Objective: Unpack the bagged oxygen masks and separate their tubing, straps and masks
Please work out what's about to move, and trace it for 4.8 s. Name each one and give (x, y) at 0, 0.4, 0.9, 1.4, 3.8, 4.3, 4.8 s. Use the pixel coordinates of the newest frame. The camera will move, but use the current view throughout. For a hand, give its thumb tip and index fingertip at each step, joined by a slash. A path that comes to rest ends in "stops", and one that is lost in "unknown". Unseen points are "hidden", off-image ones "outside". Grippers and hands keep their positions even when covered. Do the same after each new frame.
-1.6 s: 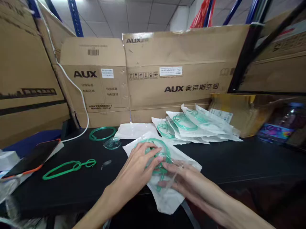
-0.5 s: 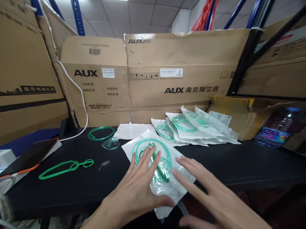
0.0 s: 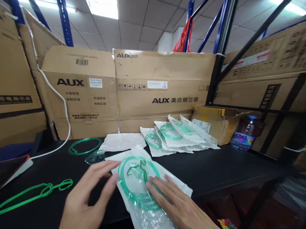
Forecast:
white pouch with oxygen mask and tubing: (143, 186) (183, 123) (195, 125) (209, 139) stops
clear green oxygen mask: (95, 158) (95, 158) (95, 158) (95, 158) (99, 155) (109, 165) (111, 181)
right hand: (171, 208)/(146, 184) (202, 133)/(192, 119) (195, 125)/(196, 120) (197, 127)/(198, 117) unknown

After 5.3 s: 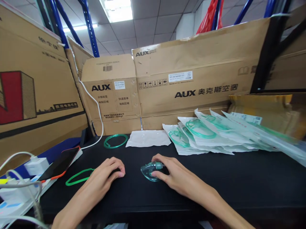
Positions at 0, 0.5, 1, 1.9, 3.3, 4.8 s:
clear green oxygen mask: (152, 171) (165, 163) (167, 163) (167, 162) (168, 153) (168, 152)
left hand: (122, 169)/(124, 174) (155, 156)/(159, 160) (156, 160)/(158, 162) (160, 158)/(162, 152) (159, 146)/(161, 152) (158, 142)/(161, 154)
right hand: (154, 173)/(151, 163) (164, 160)/(162, 158) (164, 159)/(163, 157) (164, 158)/(161, 157) (168, 151)/(165, 142) (169, 152)/(167, 140)

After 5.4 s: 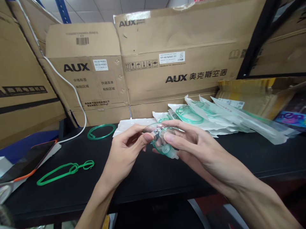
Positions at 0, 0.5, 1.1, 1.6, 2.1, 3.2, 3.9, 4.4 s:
clear green oxygen mask: (163, 142) (163, 143) (164, 145) (164, 147) (160, 147) (155, 145) (155, 147) (157, 149)
metal nose clip: (157, 131) (160, 134) (160, 135) (161, 137) (158, 137) (155, 142) (157, 152) (157, 157)
left hand: (154, 133)/(157, 131) (156, 135)/(157, 131) (157, 135)/(159, 133) (159, 139)/(155, 140) (159, 140)/(154, 142) (148, 137)/(153, 141) (145, 140)/(154, 150) (145, 141)/(154, 153)
right hand: (166, 135)/(158, 124) (160, 142)/(160, 135) (160, 142)/(160, 136) (163, 144)/(161, 142) (161, 140)/(159, 141) (162, 140)/(158, 142) (162, 143)/(160, 151) (162, 144)/(159, 155)

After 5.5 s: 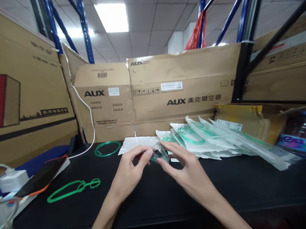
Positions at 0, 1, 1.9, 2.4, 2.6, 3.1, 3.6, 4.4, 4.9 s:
clear green oxygen mask: (159, 154) (159, 164) (163, 186) (163, 186) (163, 186) (163, 186) (165, 157) (163, 156) (160, 157)
green elastic strap: (75, 189) (75, 189) (118, 181) (145, 173) (145, 170) (135, 169) (134, 172) (135, 174) (136, 176)
left hand: (152, 150)/(155, 154) (158, 157)/(158, 171) (124, 179)/(128, 178) (151, 176)/(156, 171) (154, 171)/(156, 165) (153, 168)/(154, 166) (149, 163)/(150, 162) (151, 162)/(152, 166) (153, 162)/(154, 167)
right hand: (160, 158)/(157, 142) (158, 170)/(152, 154) (154, 179)/(150, 172) (155, 174)/(151, 174) (158, 172)/(152, 170) (157, 168)/(153, 164) (162, 161)/(162, 148) (156, 165)/(161, 148) (155, 167)/(159, 151)

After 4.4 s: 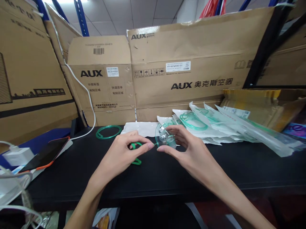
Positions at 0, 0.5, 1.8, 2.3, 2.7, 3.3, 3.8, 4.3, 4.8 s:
clear green oxygen mask: (165, 137) (162, 138) (160, 152) (161, 154) (155, 149) (153, 147) (160, 149) (161, 149) (161, 146)
green elastic strap: (136, 153) (137, 155) (142, 152) (143, 153) (142, 152) (140, 163) (143, 163) (143, 166) (141, 168)
left hand: (152, 144)/(153, 147) (154, 143)/(155, 148) (163, 145)/(157, 142) (163, 155)/(160, 145) (158, 150)/(156, 142) (153, 144)/(153, 144) (147, 143)/(149, 143) (146, 160)/(148, 162) (151, 151)/(153, 152)
right hand: (158, 146)/(163, 131) (156, 148)/(161, 134) (164, 143)/(163, 147) (167, 142)/(166, 149) (173, 138)/(172, 143) (155, 150)/(157, 131) (157, 162)/(155, 131) (159, 162)/(155, 136) (160, 159)/(158, 137)

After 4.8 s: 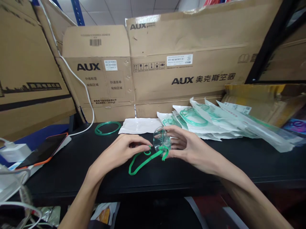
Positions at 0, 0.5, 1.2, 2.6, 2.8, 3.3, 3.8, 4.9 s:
clear green oxygen mask: (162, 141) (161, 141) (160, 141) (164, 153) (166, 153) (162, 150) (154, 147) (154, 155)
green elastic strap: (141, 165) (142, 170) (143, 172) (152, 154) (152, 155) (154, 145) (152, 141) (151, 147)
left hand: (151, 147)/(153, 148) (148, 137)/(147, 140) (147, 136)/(148, 139) (154, 142)/(156, 140) (156, 144)/(157, 142) (166, 146)/(165, 141) (157, 148)/(161, 141) (161, 144)/(155, 151)
right hand: (161, 155)/(159, 132) (163, 155)/(161, 130) (163, 155)/(161, 130) (161, 142)/(158, 144) (163, 140)/(162, 145) (166, 137)/(163, 143) (172, 133)/(170, 139) (165, 138)/(162, 141)

